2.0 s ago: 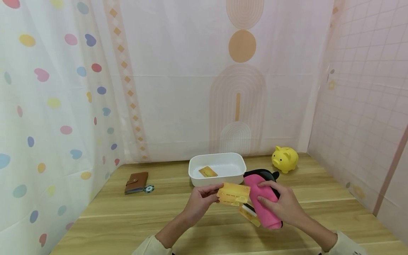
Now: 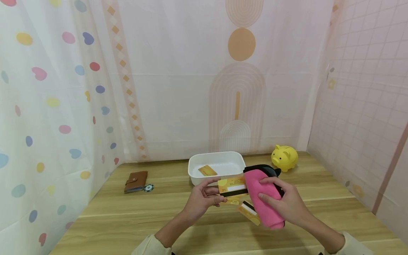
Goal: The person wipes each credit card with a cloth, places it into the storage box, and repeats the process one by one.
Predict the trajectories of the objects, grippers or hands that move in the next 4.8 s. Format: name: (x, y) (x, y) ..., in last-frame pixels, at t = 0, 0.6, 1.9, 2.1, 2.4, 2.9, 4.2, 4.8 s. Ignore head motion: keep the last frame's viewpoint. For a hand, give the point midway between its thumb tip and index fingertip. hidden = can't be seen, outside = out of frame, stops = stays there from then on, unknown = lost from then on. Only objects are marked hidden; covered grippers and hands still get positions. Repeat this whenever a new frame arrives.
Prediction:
pink and black cloth: (263, 197) (253, 198) (248, 204) (249, 203) (251, 202) (255, 199) (264, 198) (264, 199)
gold credit card: (233, 187) (229, 189) (225, 192) (226, 190) (228, 191) (230, 190) (230, 183) (219, 175)
left hand: (213, 186) (215, 188) (219, 190) (219, 190) (219, 191) (217, 191) (209, 185) (202, 178)
right hand: (248, 188) (238, 190) (231, 197) (232, 196) (234, 195) (239, 193) (248, 189) (248, 190)

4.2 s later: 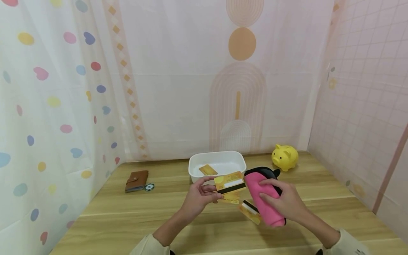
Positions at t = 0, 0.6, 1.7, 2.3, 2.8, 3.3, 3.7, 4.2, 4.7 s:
gold credit card: (230, 183) (220, 174) (207, 170) stops
left hand: (210, 185) (202, 178) (198, 176) (211, 192) (210, 197) stops

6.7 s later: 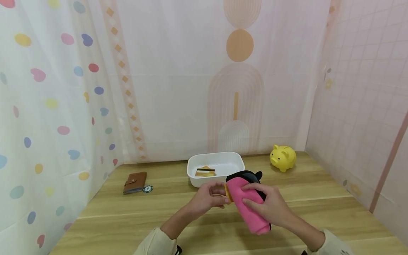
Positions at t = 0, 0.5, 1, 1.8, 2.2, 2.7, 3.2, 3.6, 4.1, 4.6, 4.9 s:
pink and black cloth: (248, 202) (248, 202) (249, 201) (257, 198) (260, 196) (263, 194) stops
gold credit card: (228, 193) (229, 195) (231, 194) (235, 191) (235, 191) (236, 190) (238, 188) (239, 189) (241, 190) (237, 189) (235, 188)
right hand: (232, 194) (232, 195) (233, 194) (242, 191) (245, 189) (248, 187) stops

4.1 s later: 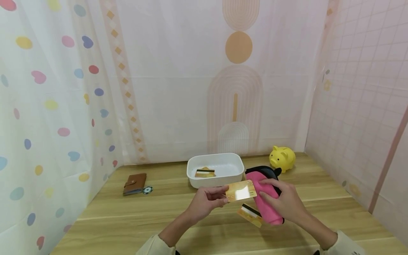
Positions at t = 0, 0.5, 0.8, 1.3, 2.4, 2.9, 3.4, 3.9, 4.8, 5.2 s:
pink and black cloth: (265, 196) (262, 198) (264, 196) (268, 193) (254, 197) (249, 199) (246, 200) (245, 201) (248, 198) (250, 196)
gold credit card: (240, 191) (236, 190) (235, 189) (233, 184) (229, 186) (228, 188) (229, 195) (229, 193) (229, 189) (229, 187)
right hand: (249, 187) (247, 189) (248, 188) (252, 184) (238, 190) (234, 192) (231, 193) (230, 194) (234, 191) (236, 189)

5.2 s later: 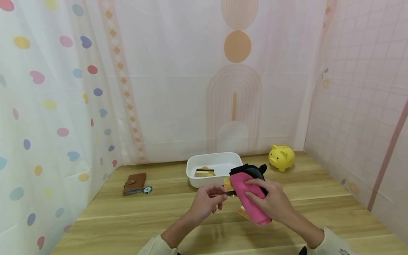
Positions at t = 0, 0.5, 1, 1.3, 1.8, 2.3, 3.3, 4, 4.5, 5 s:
pink and black cloth: (250, 195) (253, 194) (256, 192) (258, 191) (262, 192) (262, 193) (265, 195) (274, 198) stops
gold credit card: (229, 186) (230, 185) (231, 185) (232, 184) (227, 180) (214, 172) (201, 175) stops
gold credit card: (244, 212) (244, 212) (244, 212) (244, 212) (244, 212) (244, 212) (244, 212) (244, 212) (244, 212) (255, 208)
left hand: (217, 194) (216, 193) (214, 192) (213, 191) (206, 184) (197, 177) (209, 183) (228, 203) (231, 206) (234, 207)
right hand: (235, 188) (238, 187) (241, 185) (244, 184) (247, 184) (246, 185) (248, 186) (257, 189) stops

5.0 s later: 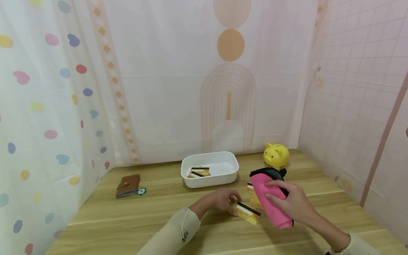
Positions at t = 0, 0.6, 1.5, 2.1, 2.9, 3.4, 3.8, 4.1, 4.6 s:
pink and black cloth: (271, 198) (270, 199) (261, 201) (256, 202) (247, 202) (246, 202) (246, 200) (247, 200) (250, 198)
gold credit card: (247, 212) (244, 218) (237, 212) (232, 193) (229, 197) (228, 198) (229, 197) (229, 196) (231, 193)
left hand: (229, 206) (225, 211) (219, 203) (217, 192) stops
right hand: (254, 189) (253, 190) (244, 192) (240, 193) (231, 195) (229, 195) (231, 193) (232, 192) (235, 192)

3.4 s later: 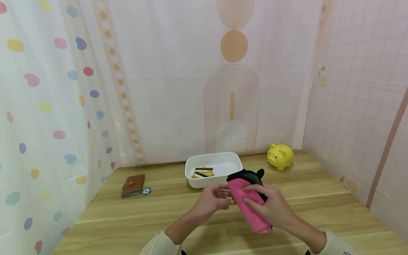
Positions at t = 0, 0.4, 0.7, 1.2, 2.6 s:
pink and black cloth: (249, 202) (250, 200) (251, 200) (254, 199) (262, 195)
gold credit card: (231, 198) (233, 197) (233, 195) (234, 193) (237, 191)
right hand: (233, 195) (234, 193) (236, 192) (239, 192) (247, 187)

